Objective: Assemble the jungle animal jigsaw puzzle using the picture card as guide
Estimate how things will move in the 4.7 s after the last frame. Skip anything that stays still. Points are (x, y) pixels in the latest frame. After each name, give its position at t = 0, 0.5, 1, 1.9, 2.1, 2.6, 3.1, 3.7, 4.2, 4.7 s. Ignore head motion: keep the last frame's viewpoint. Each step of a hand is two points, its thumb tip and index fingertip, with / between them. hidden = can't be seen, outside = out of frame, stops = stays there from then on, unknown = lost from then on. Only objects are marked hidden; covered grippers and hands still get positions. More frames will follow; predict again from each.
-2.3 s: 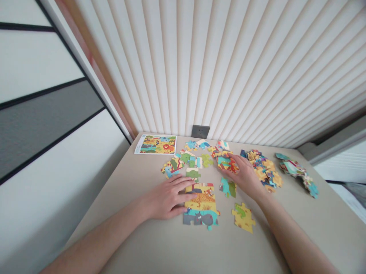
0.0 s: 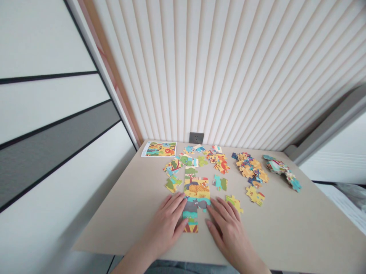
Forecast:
yellow puzzle piece with green plant: (234, 203) (234, 203) (234, 203) (234, 203) (234, 203) (234, 203) (230, 208) (227, 209) (228, 212) (226, 215)
green treetop puzzle piece: (184, 159) (184, 159) (183, 160) (176, 158) stops
left hand: (186, 219)/(191, 200) (182, 205)/(187, 188) (188, 175)/(191, 167) (172, 166)/(175, 164) (156, 157)/(157, 155) (177, 183)/(177, 184) (179, 213)/(176, 214) (178, 207)/(186, 201) stops
right hand: (211, 222)/(206, 208) (221, 210)/(216, 195) (218, 186)/(215, 175) (222, 159)/(218, 157) (216, 153)/(215, 149) (226, 177)/(223, 171) (232, 216)/(229, 196) (230, 219)/(227, 197) (231, 222)/(227, 199) (231, 227)/(226, 203)

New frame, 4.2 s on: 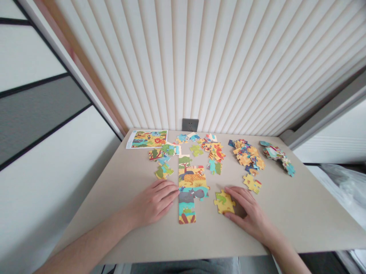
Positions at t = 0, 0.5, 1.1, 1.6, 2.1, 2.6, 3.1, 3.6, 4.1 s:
yellow puzzle piece with green plant: (225, 202) (223, 206) (221, 211) (203, 211) (203, 210) (218, 195) (227, 189) stops
right hand: (228, 212)/(225, 190) (228, 217)/(223, 195) (226, 222)/(221, 198) (207, 221)/(203, 200) (206, 223)/(201, 206) (221, 205)/(216, 191) (228, 197)/(228, 180) (220, 176)/(218, 164) (218, 174)/(218, 161)

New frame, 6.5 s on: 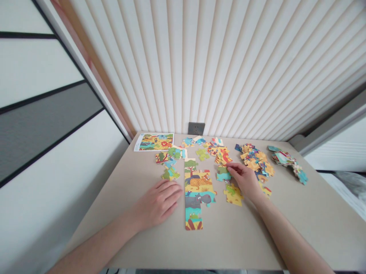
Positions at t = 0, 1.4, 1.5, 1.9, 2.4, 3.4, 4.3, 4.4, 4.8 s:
green, teal and yellow riverbank puzzle piece: (170, 174) (172, 191) (172, 191) (171, 191) (171, 193) (172, 191) (177, 197) (179, 202) (191, 224)
left hand: (176, 201)/(184, 193) (171, 199)/(174, 180) (171, 200)/(173, 181) (172, 203)/(169, 184) (174, 207)/(169, 185) (174, 204)/(168, 184) (181, 212)/(175, 187) (184, 219)/(178, 191) (197, 247)/(190, 211)
right hand: (228, 168)/(227, 166) (233, 176)/(230, 174) (233, 176)/(230, 173) (234, 176)/(230, 174) (234, 176)/(230, 174) (233, 177)/(229, 175) (232, 178)/(228, 176) (226, 189)/(222, 186) (203, 245)/(192, 233)

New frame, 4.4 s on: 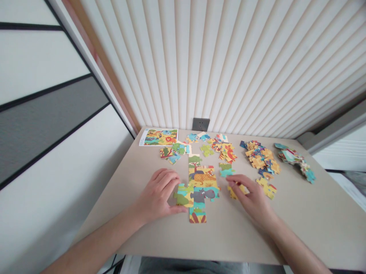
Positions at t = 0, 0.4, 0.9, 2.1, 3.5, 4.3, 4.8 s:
green, teal and yellow riverbank puzzle piece: (184, 196) (195, 217) (216, 212) stops
left hand: (189, 212)/(183, 185) (201, 239)/(195, 205) (191, 212)/(192, 190) (189, 209)/(195, 190) stops
right hand: (231, 185)/(226, 182) (207, 237)/(196, 225) (228, 229)/(216, 214) (225, 223)/(215, 215) (223, 224)/(213, 216) (224, 233)/(219, 221) (217, 227)/(219, 203)

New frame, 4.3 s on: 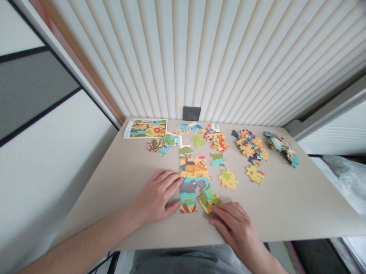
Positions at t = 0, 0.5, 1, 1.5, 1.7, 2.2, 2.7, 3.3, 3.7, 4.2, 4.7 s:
green, teal and yellow riverbank puzzle piece: (208, 199) (205, 200) (218, 177) (215, 165) stops
puzzle piece with cream and blue sky stripes: (177, 140) (177, 140) (177, 140) (177, 140) (177, 140) (178, 142) (194, 152) stops
green treetop puzzle piece: (168, 139) (168, 139) (168, 139) (168, 139) (168, 139) (168, 139) (171, 141) (172, 142) (155, 131) (165, 133) (160, 134)
puzzle piece with dark red branches: (154, 144) (154, 144) (154, 144) (154, 144) (154, 144) (156, 145) (155, 147) (154, 150) stops
left hand: (179, 200)/(185, 181) (179, 200)/(186, 181) (177, 202)/(185, 187) (157, 172)/(164, 167) (154, 157)/(159, 148) (160, 150)/(160, 139) (173, 145)/(175, 132) (175, 144)/(178, 133) (162, 135)/(161, 117) (168, 136)/(170, 124) (162, 136)/(164, 123)
right hand: (214, 220)/(209, 210) (207, 215)/(209, 192) (222, 183)/(215, 168) (219, 170)/(210, 157) (209, 160)/(202, 153) (181, 145)/(177, 137) (200, 155)/(195, 144) (205, 138)/(204, 131) (213, 133)/(211, 130) (207, 140)/(205, 134) (172, 143)/(177, 137)

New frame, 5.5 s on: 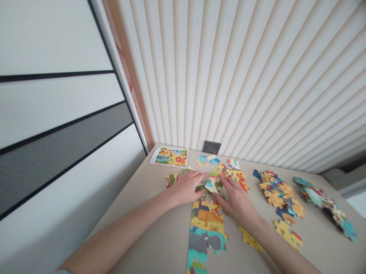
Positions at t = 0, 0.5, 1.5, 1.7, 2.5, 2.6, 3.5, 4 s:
cream puzzle piece with green and blue patches: (213, 184) (207, 180) (197, 171) stops
puzzle piece with red lion mane: hidden (240, 182) (241, 182) (242, 180) (216, 185) (216, 185) (216, 185) (216, 182)
left hand: (205, 191)/(210, 176) (204, 192)/(207, 173) (196, 176)/(198, 166) (196, 175)/(198, 166) (185, 191)/(191, 183) (184, 191)/(191, 183) (187, 199)/(194, 196) (189, 204)/(197, 203)
right hand: (216, 193)/(216, 175) (207, 185)/(210, 172) (236, 188)/(242, 184) (241, 186)/(244, 182) (234, 181)/(232, 169) (235, 181)/(234, 169) (230, 178)/(229, 168) (220, 183)/(216, 175)

